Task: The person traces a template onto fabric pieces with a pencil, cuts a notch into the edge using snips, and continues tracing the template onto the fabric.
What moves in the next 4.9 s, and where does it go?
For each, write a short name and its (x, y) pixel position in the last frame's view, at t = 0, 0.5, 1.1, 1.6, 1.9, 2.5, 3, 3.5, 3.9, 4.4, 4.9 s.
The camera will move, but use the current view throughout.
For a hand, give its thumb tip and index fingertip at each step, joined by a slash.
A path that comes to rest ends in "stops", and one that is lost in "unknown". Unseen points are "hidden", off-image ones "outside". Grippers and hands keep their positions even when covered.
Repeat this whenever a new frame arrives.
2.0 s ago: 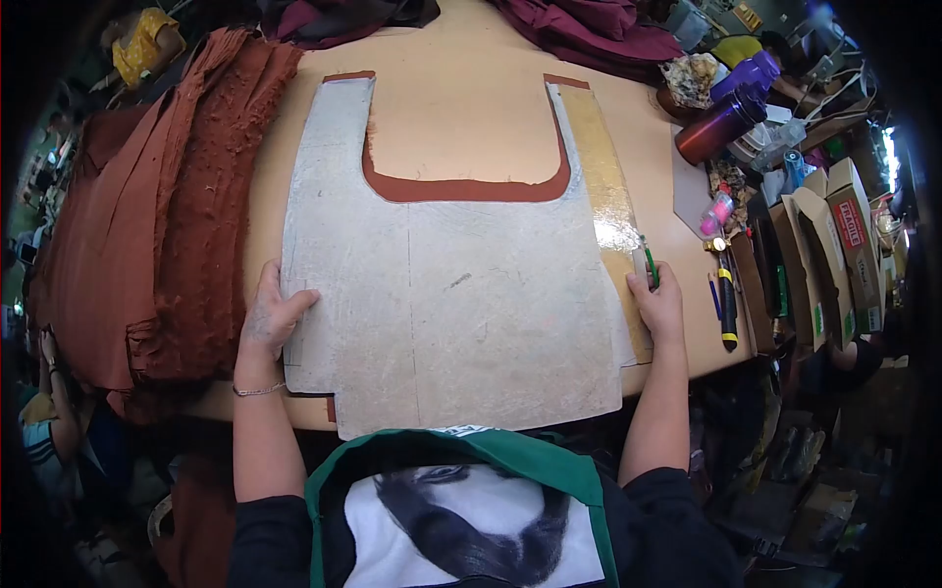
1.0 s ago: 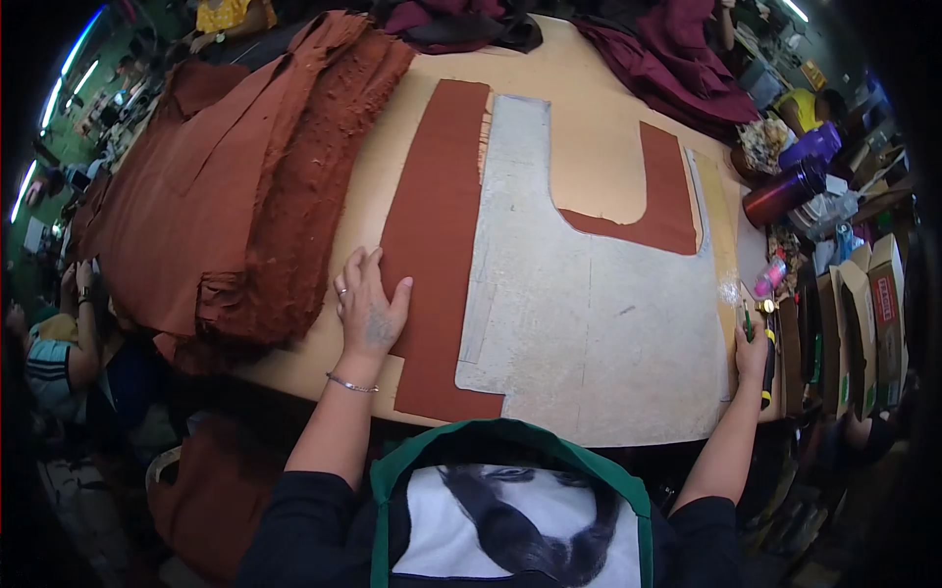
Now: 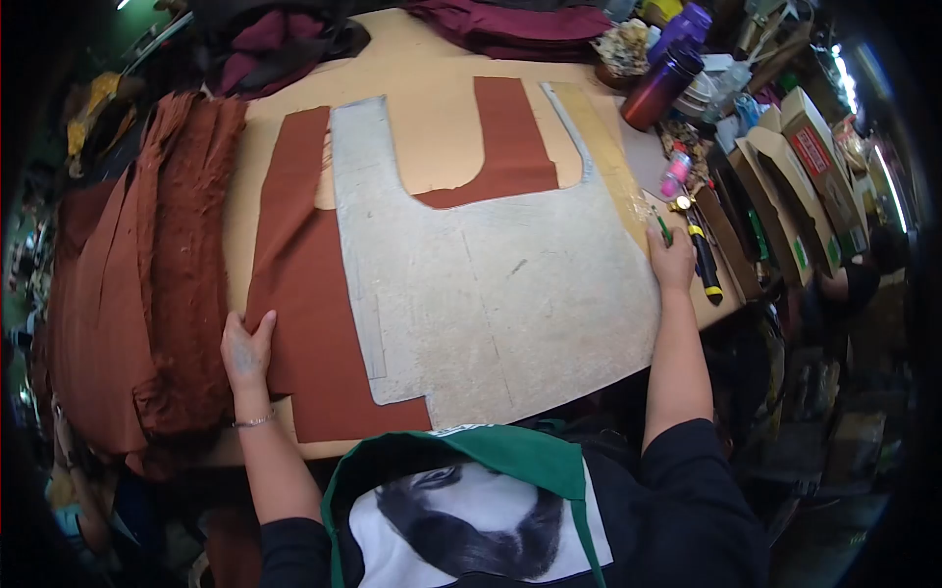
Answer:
grey cardboard template: (508, 287) (498, 289) (526, 274) (545, 234) (533, 207) (538, 201) (529, 200) (529, 198) (514, 272) (520, 261) (528, 264)
rust fabric piece: (316, 309) (313, 305) (207, 386) (150, 518) (166, 545) outside stops
rust fabric piece: (100, 301) (100, 301) (100, 301) (100, 301) (100, 301) (100, 301) (100, 301) (100, 301) (100, 301) (100, 301) (84, 337)
left hand: (272, 313)/(248, 317) (282, 317)/(248, 321) (45, 322)/(49, 279) unknown
right hand: (649, 232)/(666, 237) (650, 233)/(666, 239) (653, 225)/(665, 226) (660, 217)/(678, 212) (662, 209)/(682, 209) (656, 213)/(679, 214) (655, 210)/(678, 210) (655, 217)/(676, 218) (657, 230)/(670, 233) (657, 232)/(667, 236) (663, 233)/(674, 232)

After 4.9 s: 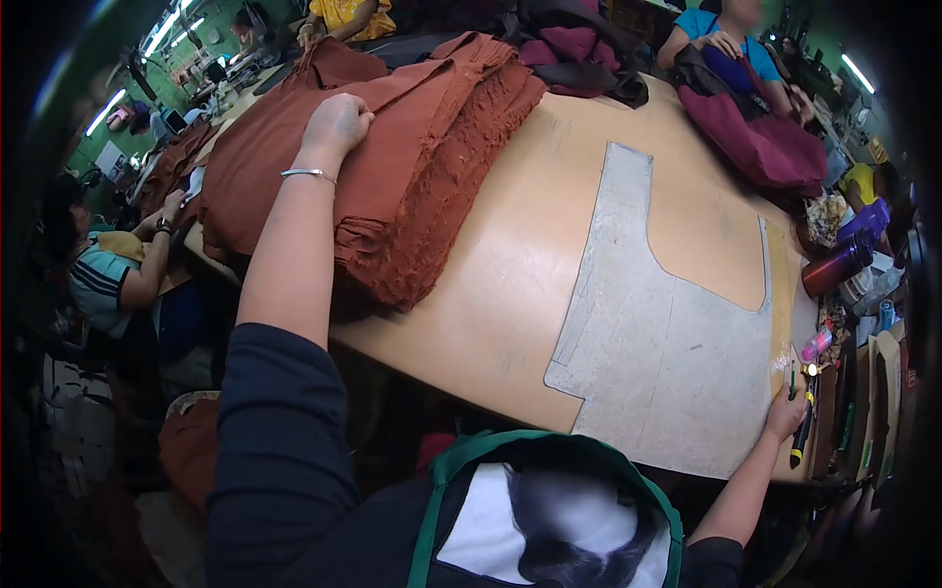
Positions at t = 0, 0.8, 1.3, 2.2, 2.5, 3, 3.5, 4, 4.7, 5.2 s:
grey cardboard template: (680, 357) (622, 196) stops
green pencil: (792, 379) (454, 28) (378, 192) (781, 337) (815, 357) (756, 394) (776, 391) (754, 289) (750, 388) (715, 369)
rust fabric piece: (302, 147) (341, 108) (330, 151) (453, 247) (633, 344) (663, 341) (687, 355) (672, 313) (634, 331) (631, 325)
left hand: (373, 116)/(366, 101) (320, 44)/(330, 49) (271, 28)/(275, 30) (366, 113)/(358, 96) (355, 80)/(333, 47) (606, 420)/(627, 380) (399, 269)/(433, 243) (597, 192)/(575, 141) (515, 274)/(510, 264) (581, 172)/(567, 158)
right hand: (788, 385)/(795, 390) (423, 50)/(442, 37) (410, 174)/(411, 172) (824, 354)/(819, 352) (814, 363)/(821, 352) (749, 398)/(769, 381) (776, 404)/(776, 390) (766, 288)/(782, 273) (751, 391)/(759, 394) (722, 364)/(727, 361)

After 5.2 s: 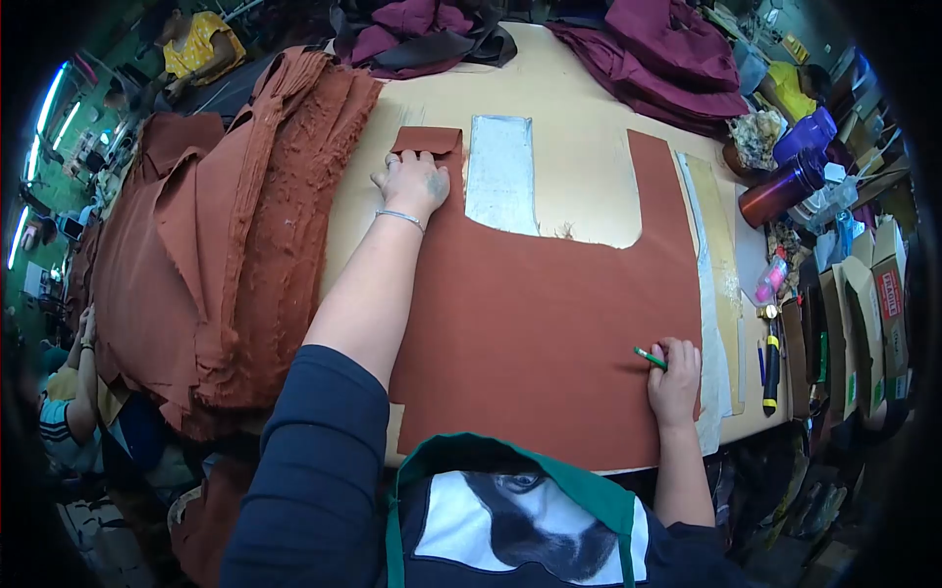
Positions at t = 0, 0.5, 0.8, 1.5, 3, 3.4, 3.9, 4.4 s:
grey cardboard template: (500, 179) (500, 179) (700, 300) (785, 278) (814, 343) (805, 378) (753, 368) (527, 290)
green pencil: (651, 357) (651, 358) (745, 322) (882, 339) (835, 525) (817, 569) (832, 533) hidden
rust fabric piece: (537, 338) (552, 337) (565, 352) (559, 336) (557, 339) (521, 424) stops
left hand: (441, 171)/(423, 157) (450, 149)/(440, 130) (491, 350)/(470, 291) (488, 381)/(474, 293) (645, 297)/(646, 244) (506, 250)/(473, 210) (471, 217)/(445, 181) (367, 281)/(363, 240)
right hand: (658, 349)/(664, 346) (660, 352)/(668, 349) (736, 325)/(749, 327) (861, 317)/(864, 302) (842, 486)/(852, 480) (827, 541)/(834, 535) (831, 513)/(838, 491) (717, 325)/(710, 321)

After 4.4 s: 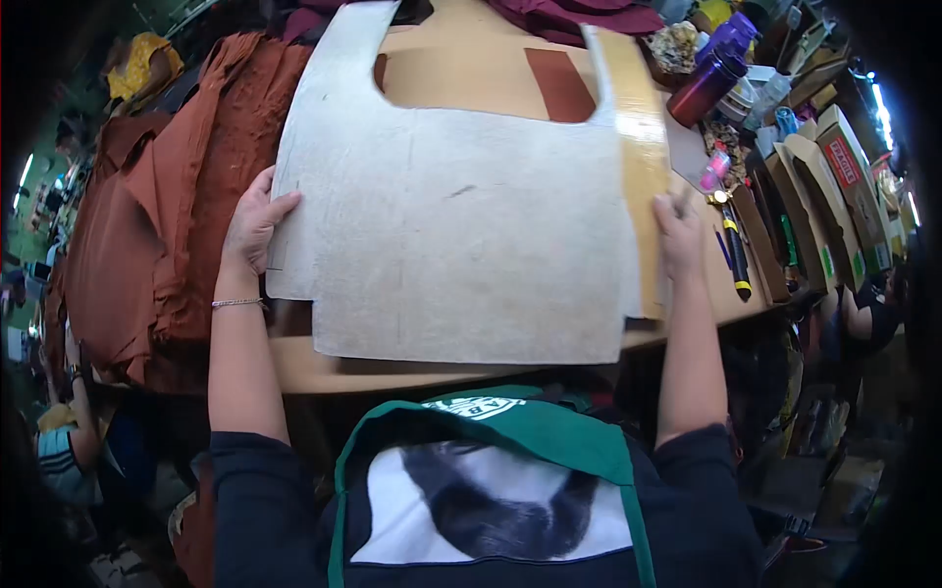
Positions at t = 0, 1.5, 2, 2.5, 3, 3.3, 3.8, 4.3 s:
green pencil: hidden (628, 185) (633, 182) (631, 182) (650, 183) (644, 182) (636, 186) (662, 237)
left hand: (300, 191)/(297, 164) (335, 238)/(314, 205) (336, 243)/(302, 196) (327, 247)/(305, 199) (337, 243)/(322, 192) (325, 249)/(306, 197) (325, 247)/(310, 194) (307, 265)/(300, 235)
right hand: (657, 198)/(651, 198) (616, 200)/(631, 174) (621, 197)/(631, 172) (619, 198)/(630, 171) (630, 208)/(644, 200) (622, 207)/(633, 203) (621, 216)/(638, 201) (661, 226)/(635, 227)

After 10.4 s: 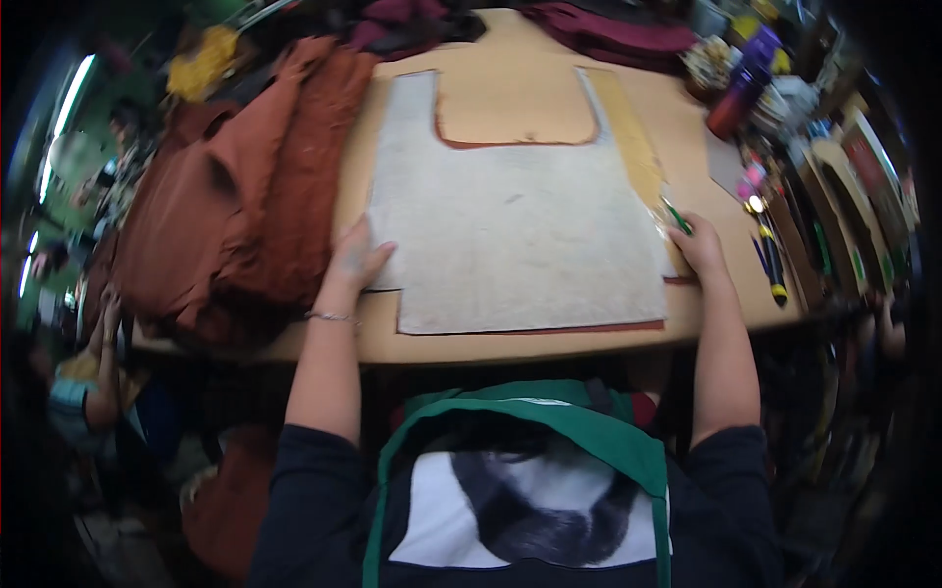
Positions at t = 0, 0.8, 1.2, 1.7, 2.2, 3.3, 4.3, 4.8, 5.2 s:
grey cardboard template: (518, 220) (514, 231) (488, 233) (485, 237) (495, 229) (509, 214) (503, 216) (502, 224) (501, 227)
green pencil: (677, 216) (677, 212) (529, 263) (587, 275) (626, 276) (680, 224) stops
left hand: (391, 247)/(371, 216) (394, 247)/(371, 214) (382, 294)/(368, 257) (430, 337)/(419, 290) (383, 297)/(380, 271) (380, 246)/(364, 229) stops
right hand: (669, 232)/(675, 217) (677, 226)/(686, 212) (520, 260)/(501, 274) (571, 276)/(571, 274) (620, 268)/(617, 273) (673, 236)/(686, 227) stops

